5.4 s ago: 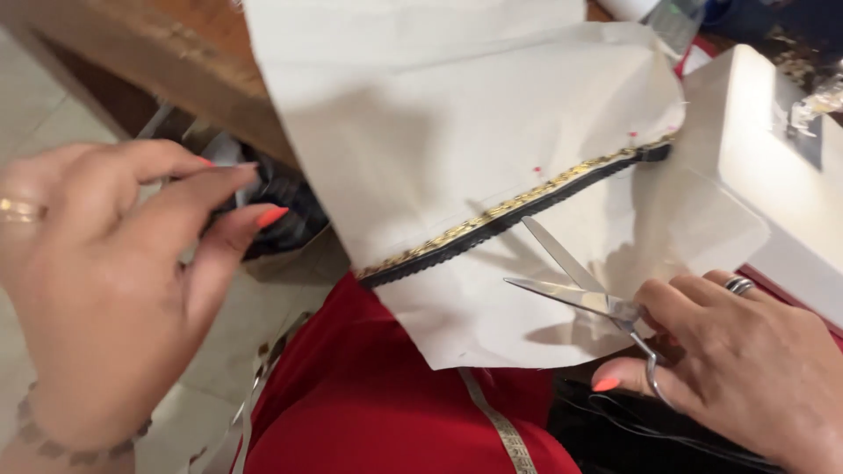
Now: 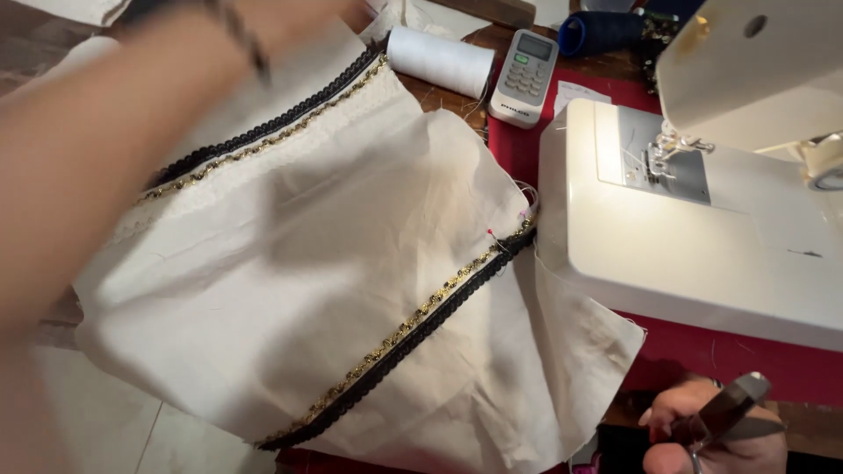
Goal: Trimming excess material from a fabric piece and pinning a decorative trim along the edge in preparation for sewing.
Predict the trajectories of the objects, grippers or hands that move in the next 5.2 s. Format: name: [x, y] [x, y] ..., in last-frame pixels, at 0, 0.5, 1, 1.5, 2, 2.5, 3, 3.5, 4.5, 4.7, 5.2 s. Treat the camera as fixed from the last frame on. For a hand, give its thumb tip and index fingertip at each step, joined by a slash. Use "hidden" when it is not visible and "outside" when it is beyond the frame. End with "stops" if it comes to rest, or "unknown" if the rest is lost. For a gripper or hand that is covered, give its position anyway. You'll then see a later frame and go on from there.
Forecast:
metal scissors: [722, 411] [726, 440] [511, 448] [565, 383] [596, 342] [633, 381] [568, 355] [566, 356] [567, 351] [565, 350] [593, 344]
white fabric panel with black and gold trim: [316, 244] [241, 264] [172, 288] [174, 275] [173, 274] [176, 275] [180, 269] [182, 265] [181, 260] [176, 261] [183, 254]
left hand: outside/[590, 4] [348, 370]/[380, 236] [372, 291]/[394, 271] [360, 270]/[418, 260] [391, 284]/[425, 262] [350, 270]/[396, 281] [353, 254]/[401, 287] [345, 255]/[422, 284] [355, 269]/[427, 268] [395, 276]/[387, 258] [363, 226]/[392, 216]
right hand: [648, 449]/[664, 450] [644, 473]/[635, 401] outside/[498, 419] [559, 451]/[593, 431] [584, 397]/[665, 444] [634, 451]/[661, 454] [561, 426]/[662, 425] [562, 427]/[668, 426] [564, 419]/[662, 425] [561, 419]/[660, 422] [578, 406]/[625, 385]

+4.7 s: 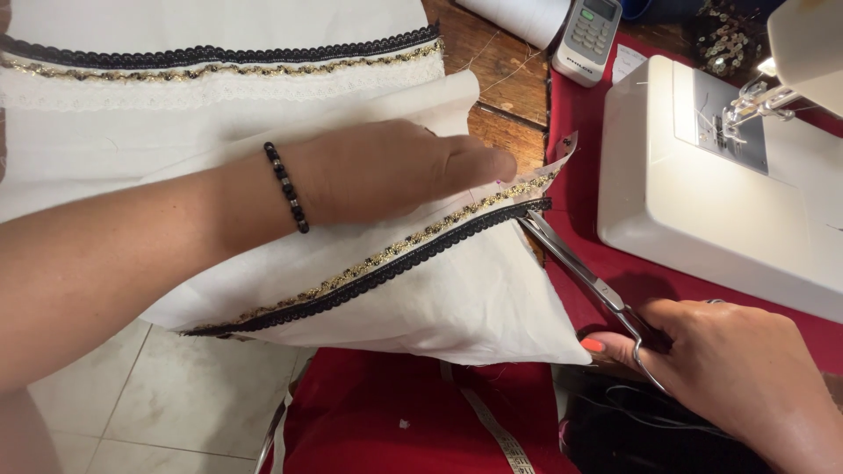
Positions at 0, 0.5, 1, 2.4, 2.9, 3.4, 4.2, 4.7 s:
metal scissors: [606, 292] [638, 286] [558, 346] [547, 334] [584, 323] [641, 306] [639, 355] [612, 299]
white fabric panel with black and gold trim: [270, 147] [272, 144] [282, 147] [322, 158] [322, 158] [322, 158] [322, 158] [286, 158]
red-headed pin: [499, 187] [499, 187] [512, 200] hidden hidden hidden hidden hidden
left hand: [484, 191]/[464, 179] [452, 141]/[486, 132] [491, 174]/[519, 191] outside outside unknown
right hand: [597, 354]/[693, 358] [619, 341]/[664, 325] [554, 392]/[543, 301] [581, 346]/[541, 307] [587, 337]/[540, 306] [636, 356]/[602, 325] [642, 410]/[671, 434] [605, 339]/[656, 379]

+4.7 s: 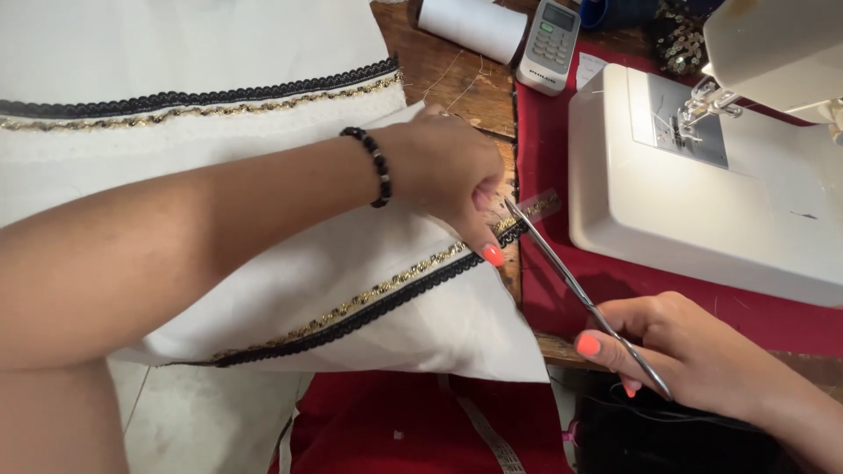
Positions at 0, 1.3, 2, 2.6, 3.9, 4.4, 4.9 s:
metal scissors: [582, 296] [533, 328] [505, 306] [512, 310] [670, 286] stops
white fabric panel with black and gold trim: [250, 184] [267, 178] [248, 172] [252, 170] [309, 164] [309, 164] [300, 173]
short piece of gold sequin trim: hidden hidden hidden [499, 200] [531, 210] hidden hidden
left hand: [496, 264]/[459, 202] [461, 253]/[493, 213] [452, 238]/[486, 195] [451, 236]/[486, 186] [484, 208]/[499, 192] unknown
right hand: [578, 337]/[630, 372] [546, 409]/[582, 431] [528, 375]/[556, 418] [533, 383]/[565, 428] [713, 329]/[717, 303] [478, 385]/[486, 294] [468, 385]/[485, 296]

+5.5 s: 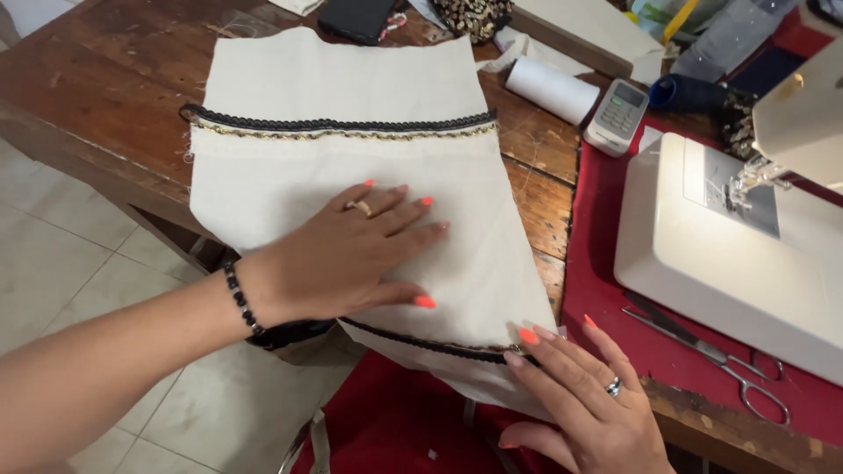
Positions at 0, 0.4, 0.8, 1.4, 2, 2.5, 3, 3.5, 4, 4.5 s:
white fabric panel with black and gold trim: [356, 217] [361, 201] [368, 197] [371, 193] [358, 197] [391, 206] [398, 204] [366, 211] [381, 182] [392, 153]
left hand: [424, 299]/[444, 228] [467, 129]/[475, 112] [489, 100]/[497, 91] [492, 104]/[502, 87] [445, 139]/[486, 129] [441, 153]/[495, 133] unknown
right hand: [495, 435]/[516, 360] [516, 409]/[514, 355] [540, 390]/[516, 359] [541, 397]/[519, 366] [546, 401]/[521, 373] [521, 432]/[533, 392] [539, 434]/[546, 397] [541, 430]/[547, 393] [528, 382]/[547, 310] [534, 358]/[549, 329]

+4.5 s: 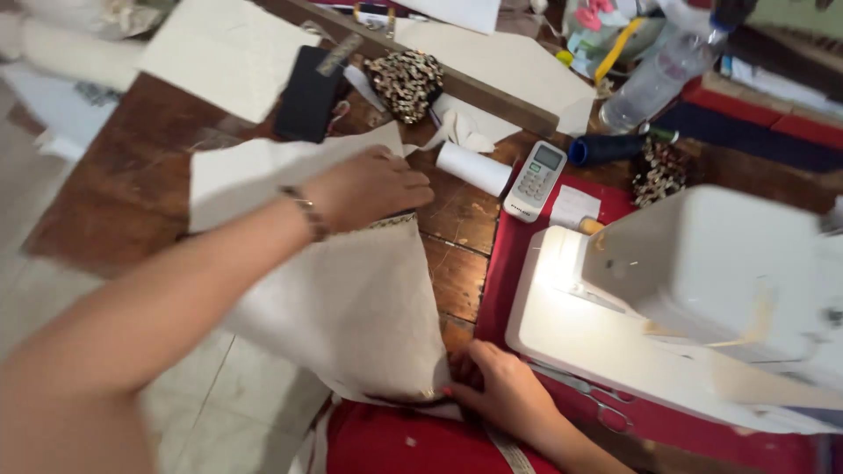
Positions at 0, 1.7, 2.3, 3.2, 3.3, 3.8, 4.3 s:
white fabric panel with black and gold trim: [329, 270] [111, 271] [252, 222] [260, 223] stops
white lace strip: [450, 129] [450, 129] [450, 129] [450, 129] [450, 129] [419, 87] [288, 208]
left hand: [392, 197]/[427, 199] outside [140, 88]/[134, 72] [248, 183]/[249, 126] [248, 179]/[248, 122] [335, 204]/[339, 137] [272, 200]/[294, 201]
right hand: [446, 394]/[460, 372] [536, 391]/[561, 386] [444, 218]/[460, 207] [361, 225]/[410, 191] [380, 213]/[411, 189] [420, 76]/[419, 72] [285, 249]/[300, 254]

